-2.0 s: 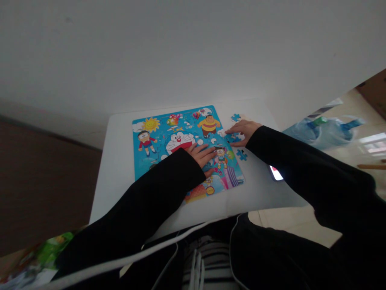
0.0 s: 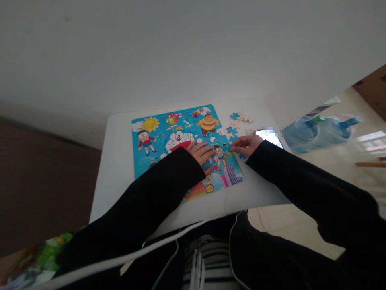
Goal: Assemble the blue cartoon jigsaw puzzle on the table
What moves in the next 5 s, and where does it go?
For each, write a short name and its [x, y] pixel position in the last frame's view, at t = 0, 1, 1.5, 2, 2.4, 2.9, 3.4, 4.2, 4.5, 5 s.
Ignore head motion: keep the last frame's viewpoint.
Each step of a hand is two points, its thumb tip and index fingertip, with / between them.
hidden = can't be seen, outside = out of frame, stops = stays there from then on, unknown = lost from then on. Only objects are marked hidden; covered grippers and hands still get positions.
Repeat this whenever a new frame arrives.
blue patterned puzzle piece: [227, 149] [224, 149] [226, 148] [224, 159] [223, 158] [223, 159] [220, 171] hidden hidden hidden
blue and yellow puzzle piece with tan back: [244, 118] [244, 118] [244, 118] [244, 118] [244, 118] [244, 118] [244, 118] [244, 118] [245, 118] [250, 132]
blue and green puzzle piece: [241, 153] [241, 153] [241, 153] [241, 153] [241, 153] [241, 152] [231, 156] stops
left hand: [211, 167]/[214, 152] [211, 167]/[215, 152] [212, 167]/[216, 152] [211, 167]/[216, 152] [212, 167]/[217, 154] [214, 175]/[222, 163] [213, 178]/[215, 178] [212, 170]/[213, 167] [213, 169]/[213, 167] [214, 164]/[217, 159]
right hand: [229, 150]/[232, 149] [227, 148]/[228, 146] [232, 148]/[230, 144] [230, 165]/[228, 161] [243, 165]/[240, 163] [241, 157]/[243, 146] [231, 156]/[231, 152] [246, 121]/[244, 110] [242, 123]/[239, 117] [244, 126]/[241, 123]

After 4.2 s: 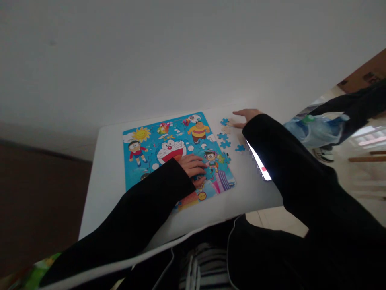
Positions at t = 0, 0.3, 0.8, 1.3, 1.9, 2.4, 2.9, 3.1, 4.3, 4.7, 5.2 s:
blue and yellow puzzle piece with tan back: [233, 123] [234, 124] [235, 139] [209, 170] [201, 165] [186, 141] [190, 122] stops
left hand: [205, 177]/[205, 174] [205, 176]/[205, 174] [206, 171]/[208, 166] [206, 164]/[203, 167] [200, 156]/[199, 161] [187, 146]/[183, 137] [188, 132]/[190, 125] [191, 132]/[193, 129] [191, 131]/[191, 126] [191, 130]/[191, 127] [191, 132]/[190, 123]
right hand: [236, 126]/[233, 115] [232, 128]/[230, 122] [231, 133]/[228, 130] [212, 159]/[209, 158] [202, 161]/[202, 161] [194, 140]/[191, 136] [193, 120]/[190, 119] [200, 122]/[197, 120] [195, 129]/[193, 123] stops

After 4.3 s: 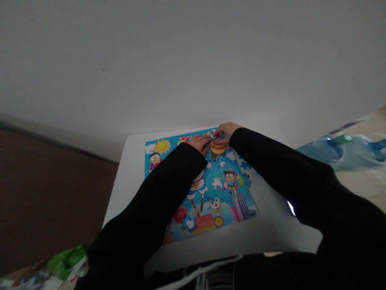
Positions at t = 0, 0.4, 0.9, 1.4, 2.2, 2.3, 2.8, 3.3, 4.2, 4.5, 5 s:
right hand: [215, 143]/[214, 136] [217, 140]/[215, 139] [218, 142]/[214, 136] [219, 143]/[215, 137] [218, 142]/[216, 137] [217, 140]/[217, 137] [219, 144]/[218, 143] [216, 137]/[215, 137] [214, 142]/[218, 142] [220, 147]/[216, 141] [251, 187]/[238, 179]

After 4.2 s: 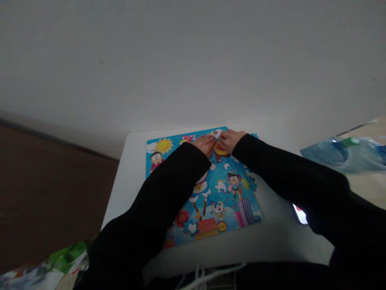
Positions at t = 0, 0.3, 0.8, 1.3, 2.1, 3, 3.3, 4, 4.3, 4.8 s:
blue puzzle piece: [254, 135] [254, 135] [254, 135] [254, 135] [254, 135] [254, 135] [254, 135] [254, 135] [251, 134] [182, 160]
left hand: [213, 146]/[216, 141] [211, 145]/[213, 137] [208, 146]/[209, 138] [210, 144]/[212, 142] [209, 145]/[211, 142] [211, 148]/[213, 143] [214, 150]/[212, 142] [216, 150]/[218, 139] [208, 138]/[208, 130] [170, 170]/[172, 157]
right hand: [218, 143]/[222, 143] [224, 148]/[220, 142] [258, 195]/[245, 185] [235, 202]/[225, 197] [212, 143]/[209, 139] [213, 145]/[212, 143] [258, 127]/[255, 124] [252, 139]/[255, 131] [251, 136]/[250, 131] [188, 158]/[185, 155]

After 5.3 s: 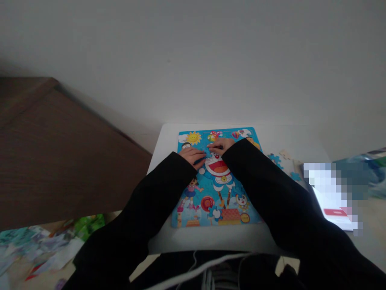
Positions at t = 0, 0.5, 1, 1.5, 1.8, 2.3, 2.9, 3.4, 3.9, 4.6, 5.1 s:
left hand: [206, 158]/[206, 155] [204, 158]/[205, 156] [205, 158]/[206, 155] [205, 158]/[207, 154] [204, 158]/[208, 155] [205, 157]/[209, 155] [196, 171]/[197, 168] [199, 196]/[197, 188] [202, 161]/[201, 151] [208, 157]/[205, 150] [207, 157]/[205, 150]
right hand: [211, 149]/[207, 146] [213, 151]/[210, 149] [211, 154]/[209, 151] [212, 152]/[208, 150] [212, 150]/[209, 149] [212, 149]/[209, 148] [260, 193]/[255, 187] [214, 215]/[208, 205] [206, 155]/[208, 152] [213, 153]/[211, 151] [211, 156]/[208, 154]

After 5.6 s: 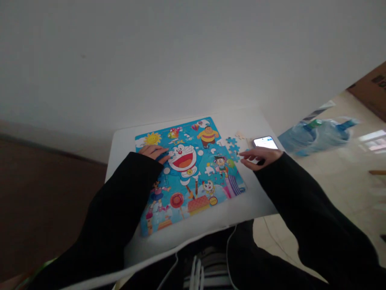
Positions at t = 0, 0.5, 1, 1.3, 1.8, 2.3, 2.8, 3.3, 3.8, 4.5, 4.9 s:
blue puzzle piece: [249, 153] [249, 152] [233, 148] [205, 147] [171, 155] [171, 156] [173, 155] [172, 154] [173, 154] [173, 154] hidden
left hand: [169, 155]/[168, 150] [169, 155]/[168, 150] [169, 155]/[166, 149] [156, 164]/[153, 160] [165, 162]/[164, 156] [169, 159]/[169, 154] [169, 161]/[172, 155] [168, 162]/[172, 156] [164, 160]/[165, 160] [166, 161]/[168, 158] [167, 161]/[169, 152]
right hand: [240, 162]/[237, 159] [249, 157]/[249, 148] [235, 152]/[231, 141] [210, 150]/[206, 143] [175, 157]/[173, 153] [174, 155]/[174, 150] [176, 154]/[175, 150] [176, 152]/[174, 150] [176, 154]/[175, 150] [175, 153]/[174, 150] [227, 133]/[224, 126]

